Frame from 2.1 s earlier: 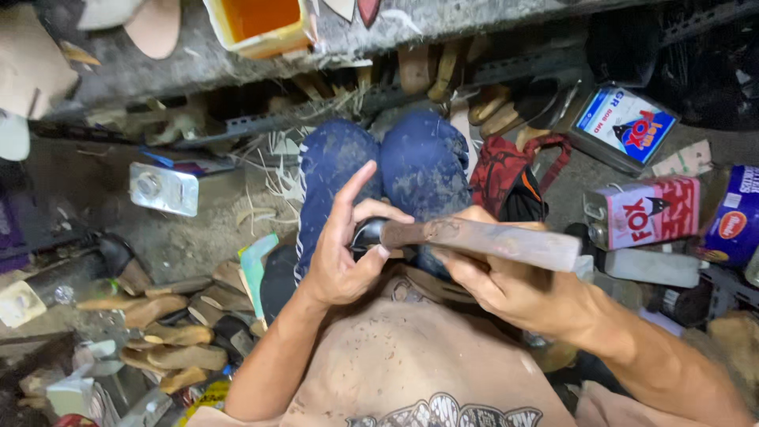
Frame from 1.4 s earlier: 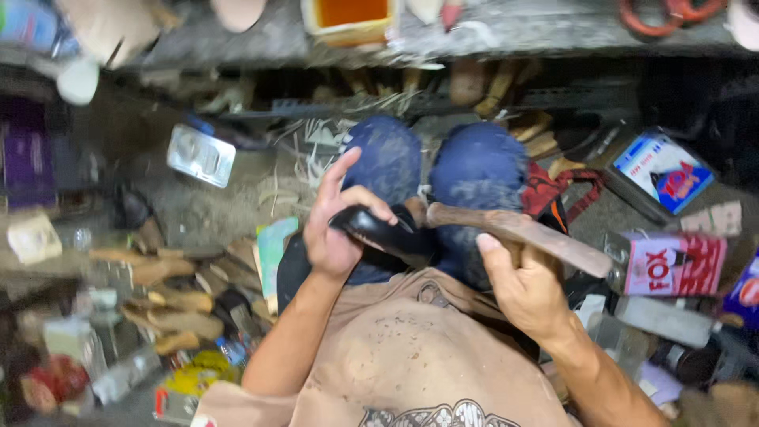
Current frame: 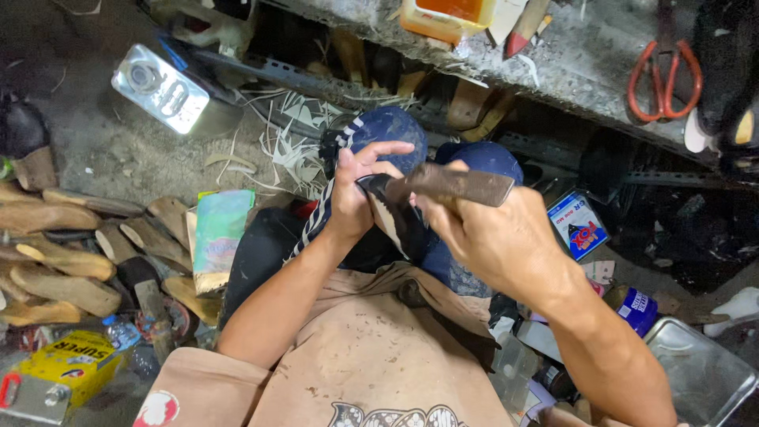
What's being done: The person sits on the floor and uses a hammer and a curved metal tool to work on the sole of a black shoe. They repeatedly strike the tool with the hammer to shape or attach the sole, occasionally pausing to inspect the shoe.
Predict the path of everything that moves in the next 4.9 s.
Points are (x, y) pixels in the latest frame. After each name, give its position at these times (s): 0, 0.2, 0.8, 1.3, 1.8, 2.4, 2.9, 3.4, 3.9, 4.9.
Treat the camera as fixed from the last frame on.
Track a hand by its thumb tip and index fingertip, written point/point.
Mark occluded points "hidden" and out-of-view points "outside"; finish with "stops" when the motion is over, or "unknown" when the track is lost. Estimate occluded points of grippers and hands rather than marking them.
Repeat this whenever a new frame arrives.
black leather shoe on wooden last: (394, 213) (390, 217) (387, 216) (387, 217) (440, 246) (441, 210) (437, 210) (416, 207) (402, 196) (402, 194)
cobbler's hammer with wooden handle: (457, 187) (438, 186) (475, 229) (475, 232) (556, 259) (574, 270) (573, 234) (638, 55) (610, 71) (610, 71)
left hand: (346, 152)/(410, 150) (341, 154)/(410, 155) (336, 147)/(403, 152) (337, 160)/(400, 152) (488, 302)/(509, 260) (442, 238)/(438, 207) (445, 240)/(441, 213) (398, 233)/(399, 209) (383, 170)/(423, 167) (379, 166)/(423, 168)
right hand: (428, 199)/(407, 179) (425, 185)/(411, 183) (440, 219)/(442, 216) (470, 234)/(471, 229) (550, 256)/(539, 281) (552, 264)/(532, 296) (550, 218)/(544, 209) (596, 68)/(613, 40) (473, 149)/(477, 142) (486, 149)/(482, 144)

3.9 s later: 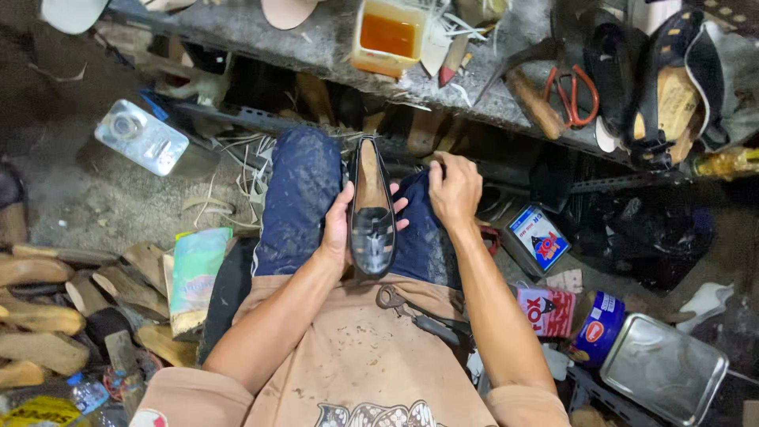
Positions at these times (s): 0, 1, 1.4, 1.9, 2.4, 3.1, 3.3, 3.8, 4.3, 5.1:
black leather shoe on wooden last: (371, 206) (371, 206) (373, 206) (372, 209) (394, 213) (438, 214) (448, 218) (438, 216) (439, 207) (437, 208)
metal pincers with dark handles: (417, 316) (417, 316) (417, 316) (417, 316) (439, 330) (462, 254) (490, 247) (483, 290) (474, 253) (477, 248)
left hand: (352, 184)/(388, 181) (348, 182)/(388, 182) (349, 182)/(387, 182) (352, 190)/(390, 195) (388, 194)/(375, 176) (430, 200)/(427, 206) (440, 211)/(439, 214) (443, 232)/(447, 193) (444, 220)/(452, 183) (434, 227)/(461, 197)
right hand: (431, 165)/(433, 159) (441, 163)/(438, 159) (443, 163)/(438, 160) (444, 216)/(443, 213) (456, 320)/(444, 323) (460, 279)/(441, 278) (483, 266)/(478, 291) (488, 315)/(470, 299) (473, 277)/(452, 263) (476, 275)/(463, 263)

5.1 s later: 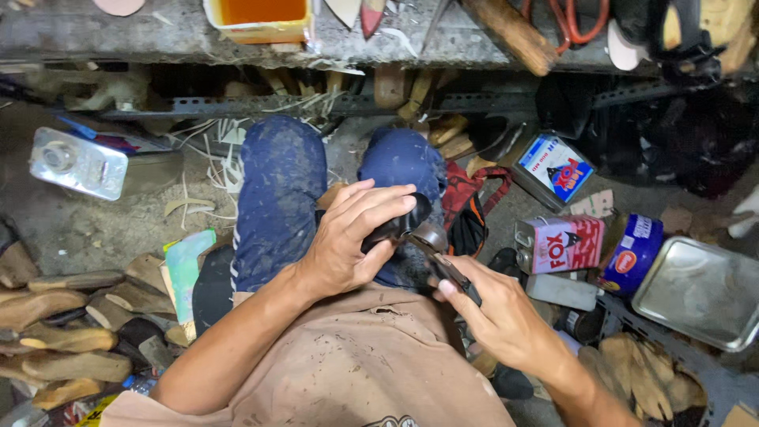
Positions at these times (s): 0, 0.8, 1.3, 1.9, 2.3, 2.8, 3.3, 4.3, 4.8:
black leather shoe on wooden last: (385, 217) (373, 210) (370, 188) (377, 204) (372, 204) (376, 215) (376, 224) (356, 206) (359, 208)
metal pincers with dark handles: (441, 261) (436, 252) (446, 300) (424, 246) (433, 254) (442, 282) (457, 281) (434, 264) (431, 266)
left hand: (390, 236)/(411, 203) (386, 232)/(393, 175) (374, 199)/(377, 153) (374, 217)/(389, 182) (388, 223)/(372, 163) (385, 233)/(407, 210) (391, 246)/(391, 195) (378, 223)/(389, 187) (377, 225)/(396, 197)
right hand: (447, 287)/(434, 268) (442, 280)/(441, 252) (445, 311)/(414, 287) (434, 281)/(411, 264) (438, 282)/(437, 263) (445, 316)/(419, 301) (466, 319)/(484, 340) (432, 281)/(422, 290) (434, 293)/(417, 288)

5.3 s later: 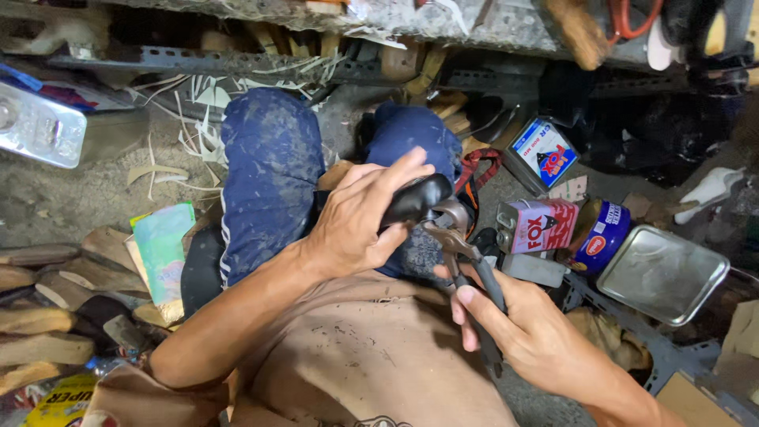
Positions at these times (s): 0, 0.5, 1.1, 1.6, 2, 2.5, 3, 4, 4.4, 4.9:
black leather shoe on wooden last: (389, 199) (378, 187) (378, 214) (366, 202) (357, 217) (365, 212) (392, 218) (392, 237) (383, 219) (393, 225)
metal pincers with dark handles: (468, 267) (440, 241) (435, 268) (473, 281) (451, 283) (489, 322) (438, 286) (489, 324) (449, 276) (467, 300)
left hand: (406, 220)/(419, 161) (394, 208)/(410, 154) (395, 236)/(407, 191) (365, 194)/(371, 137) (359, 174)/(362, 152) (371, 227)/(378, 147) (396, 238)/(416, 186) (405, 266)/(442, 216) (398, 244)/(427, 198) (397, 248)/(442, 226)
right hand: (464, 290)/(442, 298) (428, 269)/(426, 286) (434, 291)/(428, 262) (465, 309)/(455, 310) (447, 301)/(421, 283) (501, 339)/(454, 307) (442, 317)/(422, 298) (489, 341)/(473, 367) (448, 306)/(444, 306) (469, 329)/(444, 320)

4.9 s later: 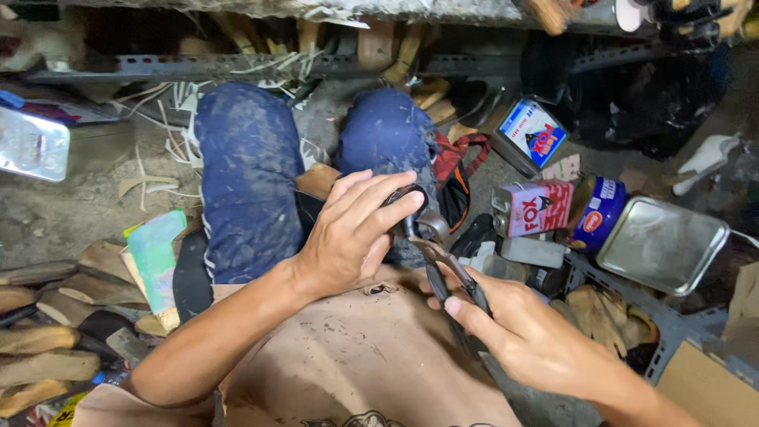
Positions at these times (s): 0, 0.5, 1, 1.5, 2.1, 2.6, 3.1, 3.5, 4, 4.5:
black leather shoe on wooden last: (368, 204) (362, 196) (357, 201) (361, 214) (370, 196) (375, 190) (375, 208) (372, 207) (376, 203) (374, 200)
cobbler's hammer with wooden handle: (547, 12) (547, 12) (547, 12) (547, 12) (547, 12) (547, 12) (547, 12) (547, 12) (547, 12) (514, 142)
metal pincers with dark handles: (448, 273) (443, 255) (433, 262) (420, 252) (403, 251) (403, 223) (411, 245) (408, 238) (406, 275) (406, 275)
left hand: (376, 228)/(415, 199) (375, 221)/(399, 167) (363, 225)/(392, 173) (378, 232)/(390, 190) (372, 197)/(383, 165) (371, 191)/(387, 162) (386, 216)/(402, 186) (381, 216)/(399, 182) (392, 207)/(382, 152) (395, 205)/(371, 138)
right hand: (451, 300)/(429, 296) (436, 286)/(428, 256) (428, 277)/(424, 250) (432, 286)/(425, 253) (422, 276)/(411, 262) (430, 244)/(424, 230) (438, 274)/(433, 249) (421, 262)/(413, 261) (489, 41)/(502, 34) (495, 166)/(494, 145)

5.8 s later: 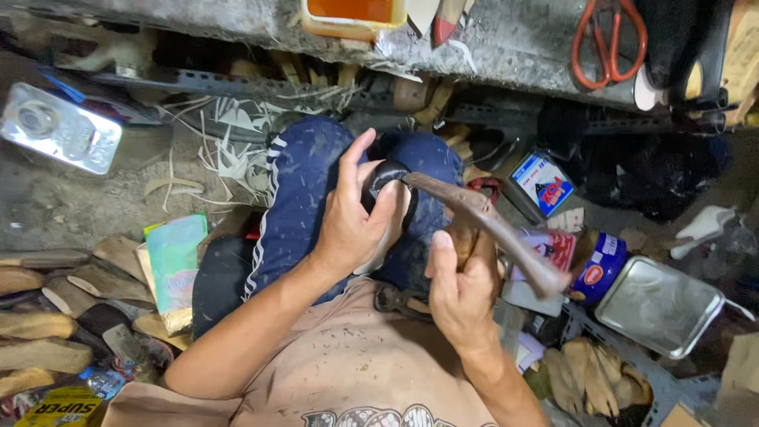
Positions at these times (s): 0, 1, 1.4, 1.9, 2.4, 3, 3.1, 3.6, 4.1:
black leather shoe on wooden last: (383, 208) (384, 204) (384, 213) (366, 219) (372, 219) (372, 219) (368, 232) (404, 231) (401, 280)
cobbler's hammer with wooden handle: (474, 225) (457, 223) (432, 224) (517, 232) (501, 234) (575, 285) (483, 252) (544, 253) (562, 324)
left hand: (391, 189)/(370, 130) (386, 186)/(362, 126) (386, 191)/(368, 134) (423, 235)/(411, 164) (424, 228)/(412, 166) (420, 239)/(412, 173) (424, 236)/(414, 175) (442, 257)/(406, 183) (423, 294)/(424, 261)
right hand: (437, 229)/(438, 247) (424, 225)/(424, 213) (413, 226)/(411, 219) (487, 239)/(476, 254) (473, 258)/(472, 244) (516, 273)/(492, 201) (478, 262)/(464, 221) (514, 259)/(511, 235) (533, 330)/(524, 349)

